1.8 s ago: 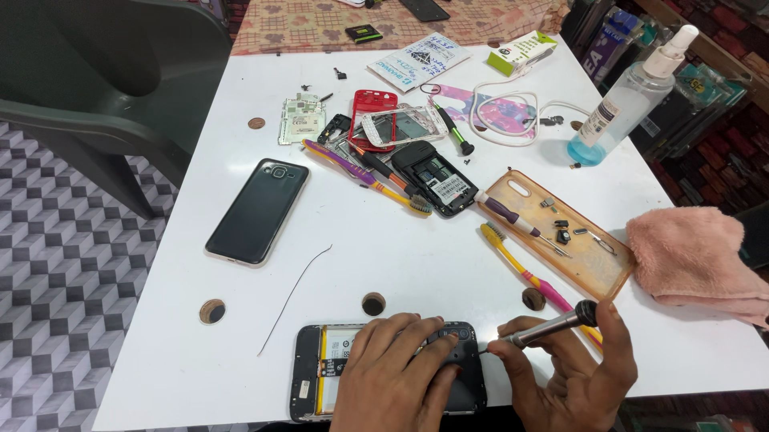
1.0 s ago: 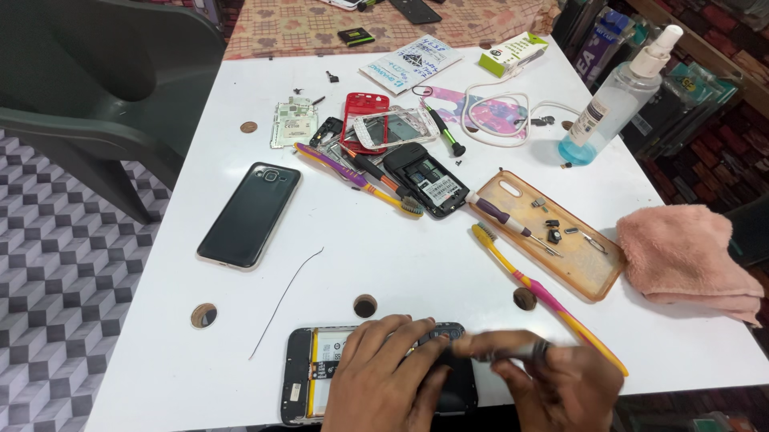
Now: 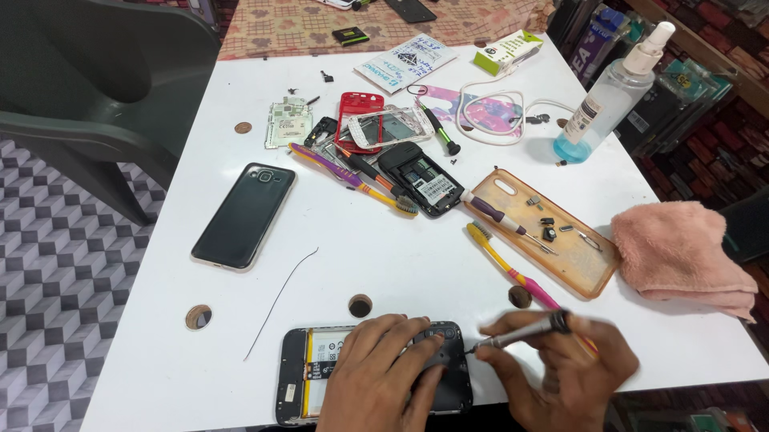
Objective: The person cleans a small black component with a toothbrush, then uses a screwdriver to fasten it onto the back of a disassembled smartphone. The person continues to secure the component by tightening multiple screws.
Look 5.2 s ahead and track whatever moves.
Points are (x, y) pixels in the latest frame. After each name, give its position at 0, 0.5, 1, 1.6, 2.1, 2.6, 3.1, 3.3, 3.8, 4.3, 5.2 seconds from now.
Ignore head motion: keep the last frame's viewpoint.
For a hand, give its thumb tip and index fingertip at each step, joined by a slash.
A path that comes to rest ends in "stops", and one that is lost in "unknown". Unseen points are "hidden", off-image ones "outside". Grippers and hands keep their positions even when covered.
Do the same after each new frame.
silver precision screwdriver: (524, 332) (559, 334) (686, 288) (653, 283) (638, 314) (544, 329) (532, 327) stops
opened smartphone with exposed battery: (374, 372) (373, 371) (367, 370) (370, 370) (405, 373) stops
left hand: (433, 375)/(433, 347) (433, 392)/(424, 340) (402, 371)/(411, 338) (415, 370)/(412, 331) (441, 373)/(444, 339) (456, 391)/(456, 369) stops
right hand: (506, 340)/(554, 313) (527, 329)/(574, 309) (685, 287)/outside (646, 289)/(713, 284) (650, 306)/(738, 318) (551, 325)/(605, 314) (536, 325)/(572, 305) (541, 325)/(590, 310) (545, 325)/(596, 311) (550, 325)/(608, 311) (543, 325)/(605, 312)

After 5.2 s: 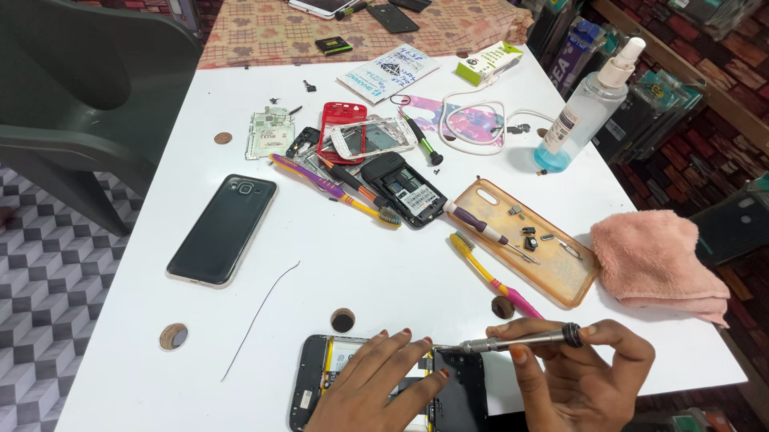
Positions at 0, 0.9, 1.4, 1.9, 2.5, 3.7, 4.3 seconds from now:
silver precision screwdriver: (517, 342) (476, 341) (482, 341) (491, 349) (639, 285) (596, 274) (603, 274)
right hand: (522, 337)/(582, 324) (466, 350)/(506, 324) (459, 349)/(519, 331) (471, 353)/(540, 343) (648, 290)/(681, 306) (606, 284)/(644, 304) (611, 286)/(654, 307)

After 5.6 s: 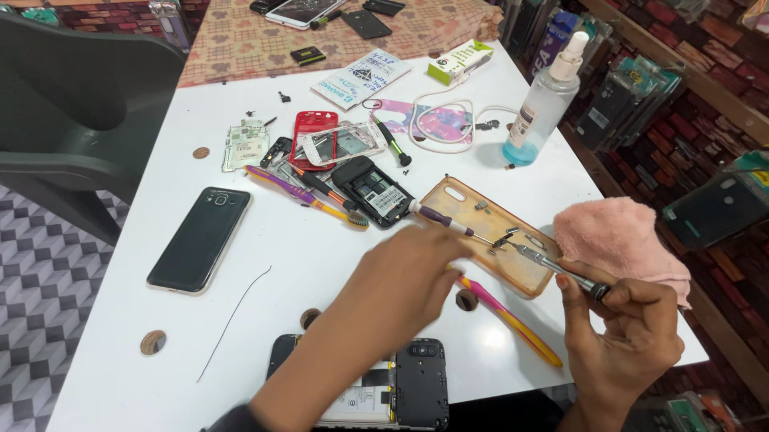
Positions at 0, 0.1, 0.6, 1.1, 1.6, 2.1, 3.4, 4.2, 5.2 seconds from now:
silver precision screwdriver: (558, 268) (561, 267) (575, 268) (573, 270) (575, 272) (581, 270) (562, 271) (571, 276) (601, 286)
small black component: (499, 242) (502, 241) (507, 247) (509, 247) (512, 249) (517, 251) (518, 260) (519, 271) (518, 285)
left hand: (448, 281)/(458, 259) (471, 249)/(478, 236) (488, 243)/(506, 232) (491, 244)/(493, 244) (488, 254)/(498, 239) (494, 233)/(487, 225) (359, 336)/(359, 324) (353, 345)/(357, 324) (354, 350)/(359, 327)
right hand: (568, 274)/(604, 288) (574, 274)/(611, 289) (591, 273)/(630, 293) (585, 275)/(629, 286) (584, 273)/(626, 288) (597, 275)/(640, 287) (568, 264)/(571, 263) (553, 260)/(544, 270) (591, 266)/(592, 274)

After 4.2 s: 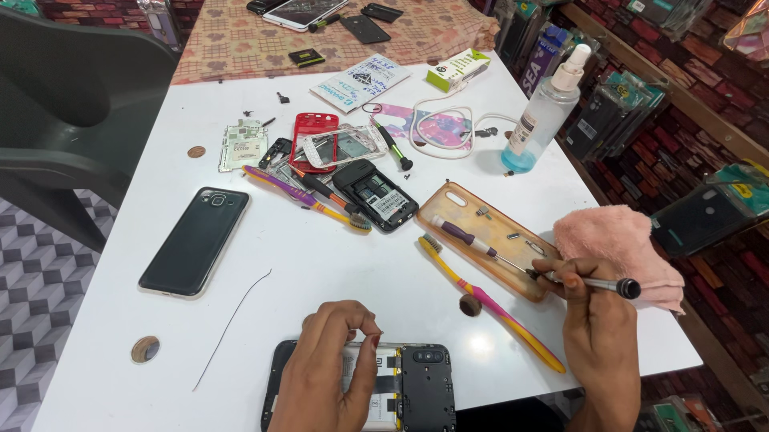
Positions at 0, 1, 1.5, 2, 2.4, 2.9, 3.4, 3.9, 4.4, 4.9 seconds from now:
silver precision screwdriver: (586, 281) (618, 292) (640, 296) (562, 388) (529, 371) (517, 362) (512, 356) (491, 340) (462, 345) (448, 344)
small black component: (533, 275) (532, 289) stops
left hand: (366, 345)/(370, 325) (366, 351)/(372, 328) (373, 345)/(375, 331) (406, 376)/(407, 365) (412, 380)/(411, 372) (411, 374)/(411, 369) (412, 378)/(410, 366) (401, 373)/(409, 367) (378, 378)/(398, 374) (375, 379)/(393, 370)
right hand: (568, 265)/(558, 275) (609, 271)/(608, 280) (624, 278)/(639, 288) (559, 397)/(550, 375) (514, 369)/(517, 353) (501, 360)/(503, 346) (484, 358)/(499, 319) (457, 356)/(567, 315) (435, 362)/(515, 320) (427, 366)/(487, 321)

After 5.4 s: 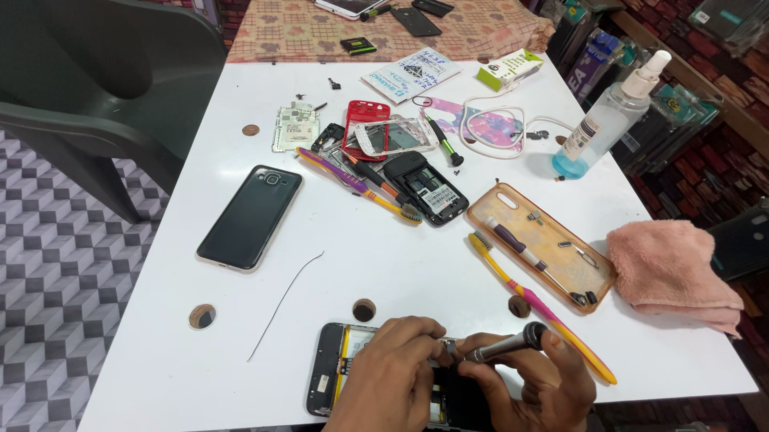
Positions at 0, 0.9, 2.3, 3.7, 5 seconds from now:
silver precision screwdriver: (502, 347) (507, 348) (500, 366) (504, 347) (508, 353)
left hand: (419, 370)/(436, 366) (420, 371)/(434, 365) (420, 370)/(433, 363) (425, 370)/(435, 362) (438, 393)/(444, 356)
right hand: (474, 362)/(555, 325) (476, 357)/(550, 327) (543, 350)/(468, 359) (474, 362)/(554, 318) (496, 352)/(540, 326)

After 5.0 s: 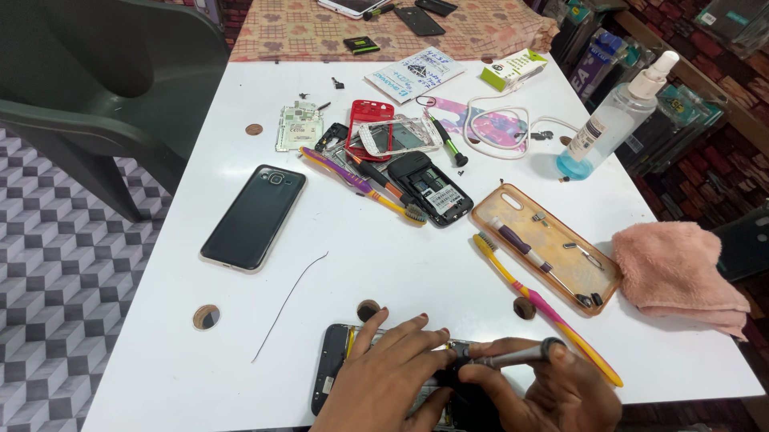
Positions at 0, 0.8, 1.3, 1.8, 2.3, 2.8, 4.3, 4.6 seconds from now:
silver precision screwdriver: (514, 358) (501, 387) (664, 348) (699, 309) (697, 305) (688, 304) (707, 305) (716, 307)
small black component: (584, 300) (584, 300) (584, 300) (596, 289) (590, 283) (583, 290) stops
left hand: (442, 396)/(449, 359) (452, 415)/(446, 359) (440, 392)/(448, 357) (443, 392)/(440, 361) (449, 389)/(446, 358) (440, 395)/(440, 362) (644, 350)/(604, 292) (642, 348)/(602, 292)
right hand: (502, 356)/(547, 330) (494, 388)/(487, 360) (624, 342)/(729, 352) (680, 304)/outside (668, 312)/(727, 318) (663, 302)/(766, 310) (698, 308)/outside (714, 307)/outside

